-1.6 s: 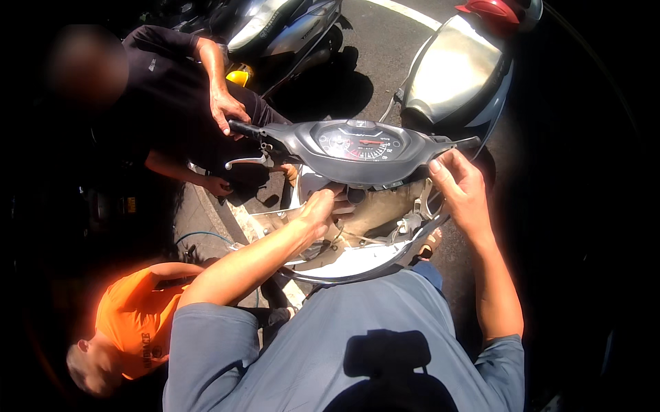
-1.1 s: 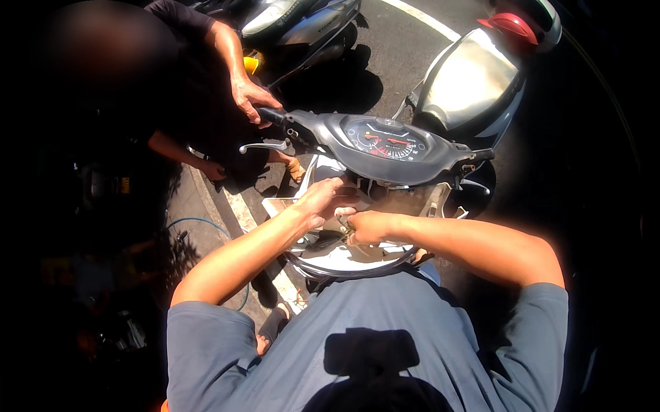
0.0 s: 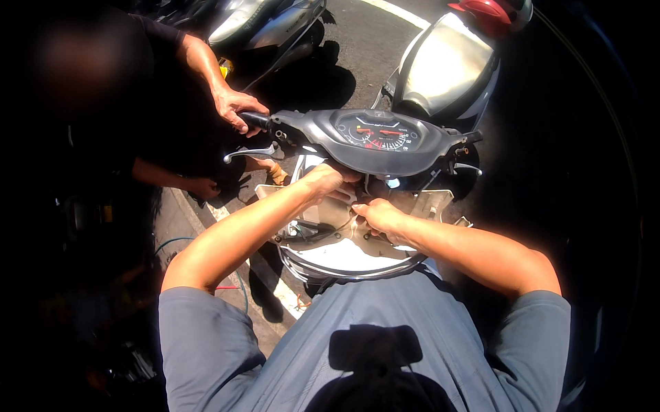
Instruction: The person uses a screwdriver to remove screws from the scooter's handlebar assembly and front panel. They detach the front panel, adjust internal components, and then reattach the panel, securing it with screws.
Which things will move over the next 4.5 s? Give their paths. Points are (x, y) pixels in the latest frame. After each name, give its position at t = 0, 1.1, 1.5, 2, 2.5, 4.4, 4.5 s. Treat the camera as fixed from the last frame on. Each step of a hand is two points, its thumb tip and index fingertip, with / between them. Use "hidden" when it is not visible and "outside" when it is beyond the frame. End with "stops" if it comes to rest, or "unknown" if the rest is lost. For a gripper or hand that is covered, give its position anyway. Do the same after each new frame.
left hand: (358, 175)/(360, 175) (354, 175)/(356, 174) (354, 176)/(358, 175) (355, 176)/(358, 174) (354, 183)/(357, 183) (355, 193)/(355, 186) (355, 193)/(355, 187)

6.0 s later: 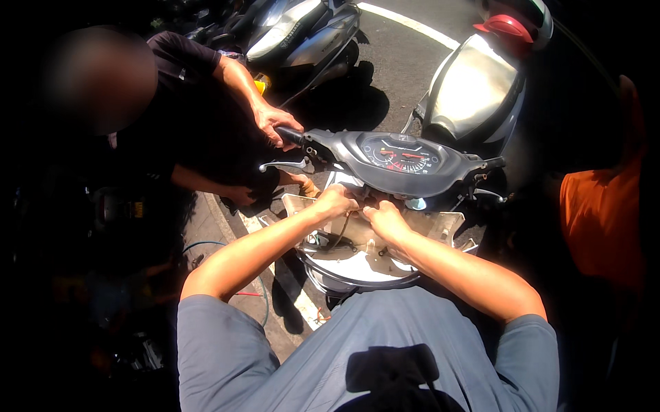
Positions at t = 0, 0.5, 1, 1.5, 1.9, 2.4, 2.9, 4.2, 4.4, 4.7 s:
left hand: (360, 205)/(359, 206) (357, 209)/(353, 202) (354, 210)/(350, 203) (352, 206)/(354, 204) (358, 206)/(359, 202) (353, 206)/(356, 200) (360, 204)/(365, 201) (363, 197)/(365, 193) (366, 195)/(371, 192) (354, 199)/(353, 192)
right hand: (366, 208)/(370, 214) (363, 208)/(372, 213) (364, 211)/(374, 212) (370, 206)/(373, 211) (371, 204)/(374, 209) (367, 207)/(370, 212) (364, 215)/(374, 209) (358, 213)/(368, 216) (360, 212)/(367, 214) (367, 222)/(367, 209)

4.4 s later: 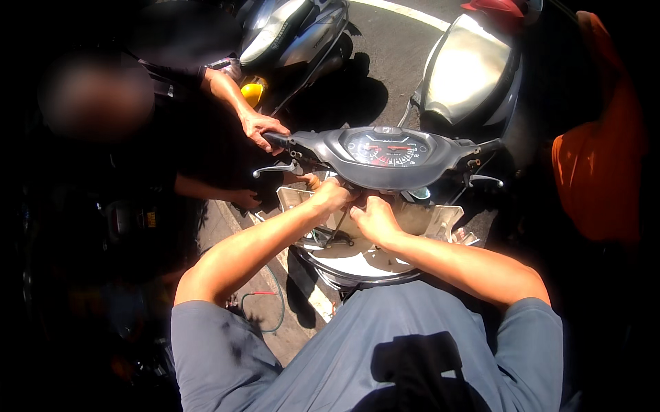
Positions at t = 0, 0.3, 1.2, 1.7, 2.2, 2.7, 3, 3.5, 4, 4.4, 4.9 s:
white handlebar front panel with dark visor: (366, 248) (366, 248) (383, 224) (381, 226) (380, 215) (384, 213) (378, 195) (377, 192) (371, 200) (378, 209) (385, 214)
left hand: (360, 191)/(365, 187) (347, 195)/(347, 188) (297, 225)/(310, 209) (301, 227)/(306, 211) (305, 227)/(318, 215) (306, 220)/(317, 213) (315, 206)/(315, 196) (316, 186)/(304, 174) (299, 159)/(294, 148) (296, 163)/(285, 153) (293, 154)/(279, 145)
right hand: (353, 209)/(362, 209) (358, 219)/(360, 205) (488, 217)/(469, 206) (476, 228)/(458, 219) (474, 200)/(463, 192) (479, 197)/(465, 193) (484, 192)/(471, 193) (488, 182)/(474, 187) (492, 186)/(479, 189) (484, 186)/(469, 193) (480, 182)/(466, 198)

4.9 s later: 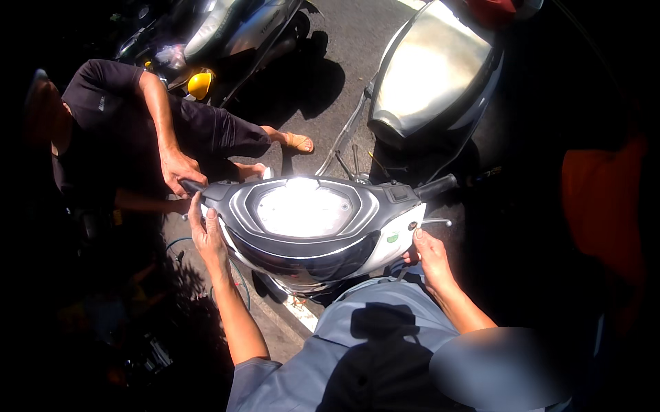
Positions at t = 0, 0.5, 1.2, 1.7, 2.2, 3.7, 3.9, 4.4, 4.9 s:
white handlebar front panel with dark visor: (307, 264) (292, 270) (301, 267) (290, 259) (248, 240) (233, 234) (232, 233) (231, 228) (224, 221)
grey scooter handlebar with speedometer: (304, 211) (290, 217) (295, 226) (290, 210) (274, 199) (277, 209) (275, 210) (274, 202) (273, 195)
left hand: (209, 207)/(197, 192) (211, 226)/(192, 218) (273, 251)/(237, 245) (231, 226)/(219, 220) (223, 171)/(224, 167) unknown
right hand: (417, 229)/(403, 238) (423, 216)/(408, 228) (432, 140)/(429, 148) (399, 218)/(410, 243) (351, 312)/(351, 324) (236, 121)/(239, 123) (233, 122)/(240, 123) (233, 123)/(238, 125) (240, 124)/(241, 126)

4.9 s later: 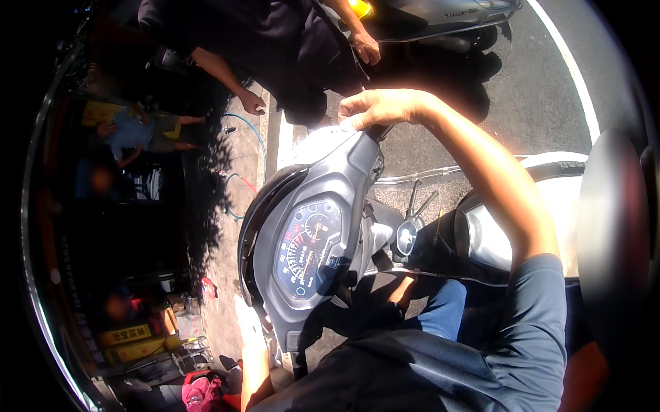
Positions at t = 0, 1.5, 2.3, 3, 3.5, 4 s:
white handlebar front panel with dark visor: (253, 219) (252, 258) (256, 239) (251, 240) stops
grey scooter handlebar with speedometer: (309, 247) (308, 252) (315, 233) (310, 243) stops
right hand: (342, 131)/(345, 127) (316, 199)/(308, 156) (315, 195)/(316, 157) (311, 195)/(302, 160) (310, 195)/(301, 157) (307, 194)/(296, 160)

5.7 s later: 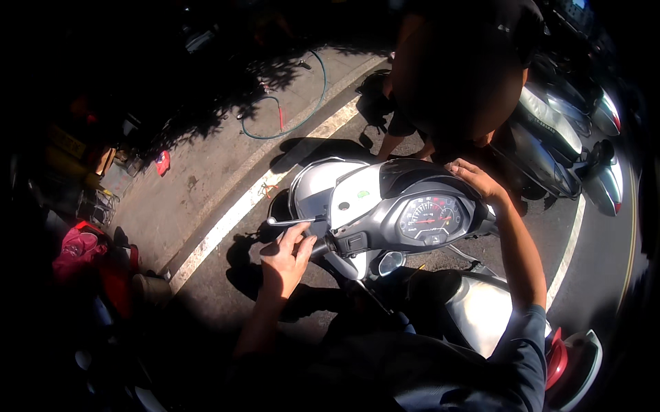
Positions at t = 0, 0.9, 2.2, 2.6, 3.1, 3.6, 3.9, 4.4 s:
white handlebar front panel with dark visor: (397, 178) (383, 164) (380, 176) (376, 179) (377, 172) (368, 174) (368, 185) (368, 210)
grey scooter handlebar with speedometer: (428, 219) (421, 209) (416, 211) (417, 214) (421, 211) (413, 211) (416, 219) (415, 227)
left hand: (311, 240)/(304, 225) (307, 218)/(297, 208) (340, 211)/(339, 197) (334, 210)/(332, 193) (331, 223)/(322, 203) (323, 229)/(314, 203) (325, 220)/(320, 204) (328, 219)/(330, 222)
right hand: (453, 166)/(446, 171) (433, 155)/(423, 155) (435, 153)/(422, 155) (431, 154)/(422, 155) (433, 143)/(422, 148) (392, 144)/(382, 153) (371, 175)/(353, 167) (344, 236)/(324, 212)

